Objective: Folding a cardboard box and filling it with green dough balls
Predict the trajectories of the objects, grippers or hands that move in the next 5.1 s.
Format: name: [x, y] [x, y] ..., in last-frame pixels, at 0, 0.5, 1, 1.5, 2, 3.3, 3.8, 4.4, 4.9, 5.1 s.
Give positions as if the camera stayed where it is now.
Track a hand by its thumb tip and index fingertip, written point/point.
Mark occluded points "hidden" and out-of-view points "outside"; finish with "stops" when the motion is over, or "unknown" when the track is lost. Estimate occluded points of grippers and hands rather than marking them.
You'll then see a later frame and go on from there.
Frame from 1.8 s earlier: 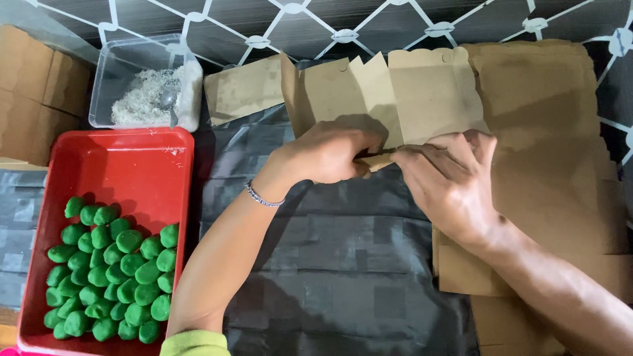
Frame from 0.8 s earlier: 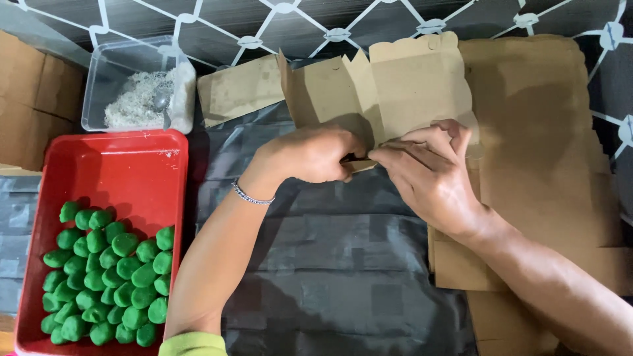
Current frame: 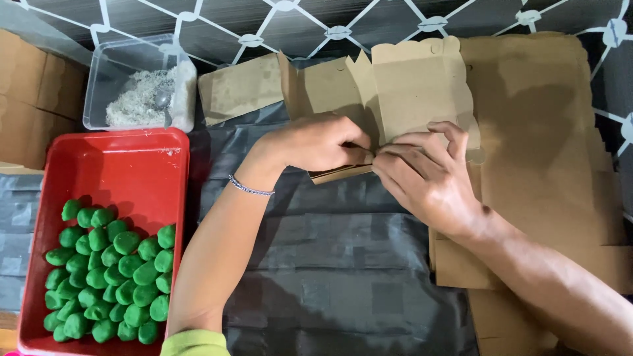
brown cardboard box with scalloped lid: [376, 107] [380, 106] [382, 108] [383, 108] [385, 110] [369, 124] [377, 131] [355, 154] [352, 150] [357, 140]
left hand: [370, 155]/[368, 167] [368, 146]/[372, 150] [369, 154]/[377, 155] [370, 154]/[380, 159] [377, 156]/[383, 161] [369, 177]/[367, 181] [353, 117]/[359, 108] [347, 130]/[382, 106] [318, 111]/[334, 115] [332, 102]/[345, 94]
right hand: [382, 151]/[378, 163] [392, 153]/[391, 172] [393, 151]/[394, 178] [402, 159]/[400, 187] [393, 160]/[395, 188] [370, 181]/[369, 188] [382, 181]/[382, 191] [433, 143]/[398, 150] [370, 213]/[361, 214] [359, 221]/[377, 179]

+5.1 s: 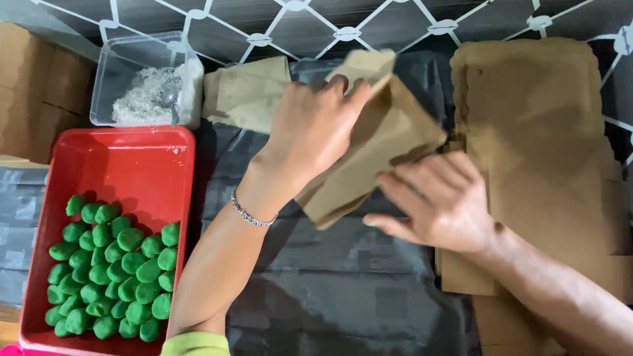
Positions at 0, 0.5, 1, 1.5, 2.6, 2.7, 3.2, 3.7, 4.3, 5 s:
brown cardboard box with scalloped lid: [364, 140] [357, 164] [335, 151] [326, 117] [322, 110] [322, 110] [316, 106] [316, 106] [321, 111] [324, 105]
left hand: [339, 102]/[353, 94] [348, 135]/[339, 127] [319, 139]/[306, 123] [352, 187]/[351, 171] [333, 153]/[350, 146] [329, 151]/[351, 140] [334, 147]/[347, 147] [341, 150]/[333, 160] [334, 158]/[322, 170] [372, 156]/[372, 163]
right hand: [364, 222]/[383, 181] [417, 161]/[398, 143] [372, 221]/[372, 150] [377, 203]/[387, 138] [394, 166]/[400, 126] [392, 165]/[396, 134] [390, 201]/[379, 135] [378, 179]/[359, 158] [368, 191]/[375, 203] [394, 168]/[389, 179]

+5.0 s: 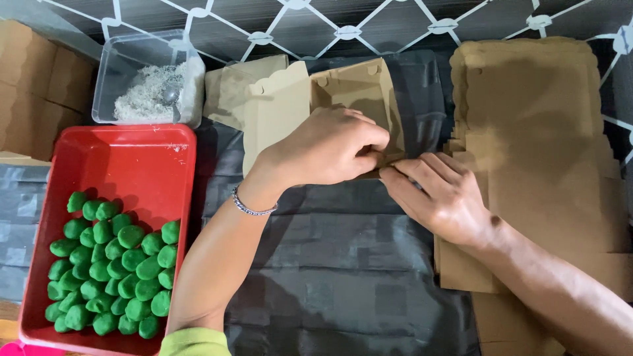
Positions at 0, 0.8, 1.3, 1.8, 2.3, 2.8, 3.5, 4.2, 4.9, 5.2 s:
brown cardboard box with scalloped lid: [324, 104] [319, 111] [318, 113] [319, 113] [308, 119] [308, 122] [338, 124] [357, 117] [360, 117] [365, 115]
left hand: [373, 154]/[373, 162] [376, 153]/[387, 160] [376, 153]/[388, 166] [373, 159]/[384, 171] [377, 162]/[384, 173] [377, 166]/[377, 175] [320, 172]/[316, 175] [350, 172]/[344, 184] [367, 172]/[388, 170] [378, 166]/[394, 168]
right hand: [394, 167]/[389, 178] [412, 165]/[410, 185] [407, 171]/[407, 186] [406, 176]/[408, 196] [389, 174]/[390, 186] [376, 181]/[376, 172] [398, 167]/[399, 170] [399, 172]/[383, 176] [383, 183]/[378, 192] [398, 185]/[387, 198]

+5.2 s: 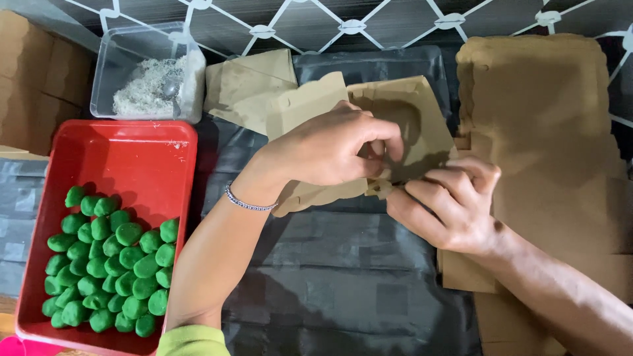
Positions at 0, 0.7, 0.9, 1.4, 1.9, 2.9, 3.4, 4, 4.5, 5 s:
brown cardboard box with scalloped lid: [368, 111] [368, 115] [366, 111] [364, 113] [363, 117] [370, 121] [368, 118] [359, 121] [360, 120] [375, 122]
left hand: [381, 164]/[397, 166] [380, 168]/[403, 166] [372, 167]/[388, 166] [369, 173]/[392, 154] [360, 162]/[389, 158] [351, 230]/[363, 149] [377, 177]/[361, 199] [370, 195]/[358, 214] [369, 186]/[360, 210] [356, 208]/[365, 114]
right hand: [401, 183]/[390, 196] [400, 182]/[395, 202] [396, 178]/[397, 196] [390, 177]/[395, 193] [379, 172]/[382, 172] [383, 178]/[390, 175] [393, 170]/[401, 185] [399, 180]/[402, 197] [384, 188]/[390, 181] [382, 179]/[389, 174]

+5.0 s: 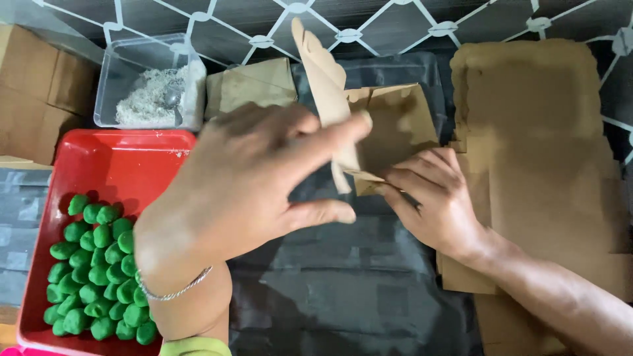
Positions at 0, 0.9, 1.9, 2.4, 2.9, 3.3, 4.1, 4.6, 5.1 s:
brown cardboard box with scalloped lid: [371, 129] [380, 131] [384, 126] [387, 133] [388, 139] [387, 140] [385, 132] [390, 131] [394, 130]
left hand: [353, 212]/[359, 121] [360, 129]/[355, 101] [362, 129]/[352, 44] [375, 142]/[376, 77] [369, 127]/[373, 75] [363, 134]/[389, 61] [358, 121]/[378, 43] [365, 124]/[392, 54] [363, 115]/[397, 44]
right hand: [379, 184]/[386, 179] [373, 141]/[379, 113] [392, 110]/[394, 98] [391, 125]/[386, 113] [395, 122]/[396, 110] [386, 125]/[385, 118] [381, 133]/[383, 122] [391, 127]/[393, 125] [399, 124]/[387, 103]

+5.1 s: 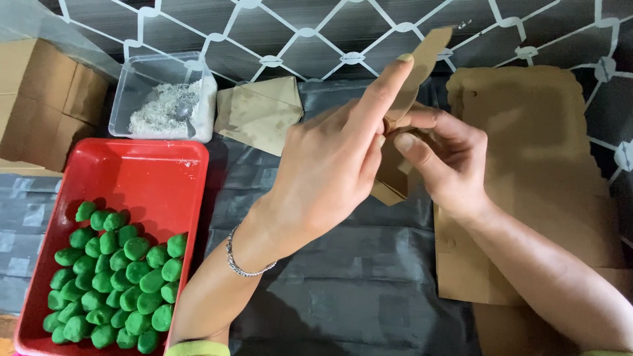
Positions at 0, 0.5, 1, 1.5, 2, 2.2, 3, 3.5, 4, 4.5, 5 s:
brown cardboard box with scalloped lid: [398, 143] [403, 139] [400, 137] [397, 131] [391, 127] [387, 122] [372, 116] [408, 90] [379, 111] stops
left hand: [369, 129]/[402, 68] [371, 136]/[407, 73] [367, 140]/[404, 77] [361, 137]/[390, 99] [355, 129]/[383, 94] [338, 117]/[356, 109] [298, 82]/[323, 45] [372, 119]/[368, 91] [361, 179]/[351, 171] [395, 156]/[406, 92] [379, 112]/[383, 70]
right hand: [402, 138]/[391, 119] [391, 136]/[396, 120] [391, 133]/[394, 118] [380, 146]/[378, 127] [401, 130]/[383, 125] [433, 105]/[450, 67] [428, 103]/[465, 36] [441, 92]/[432, 82] [391, 167]/[393, 98] [399, 163]/[411, 91] [403, 142]/[416, 107]

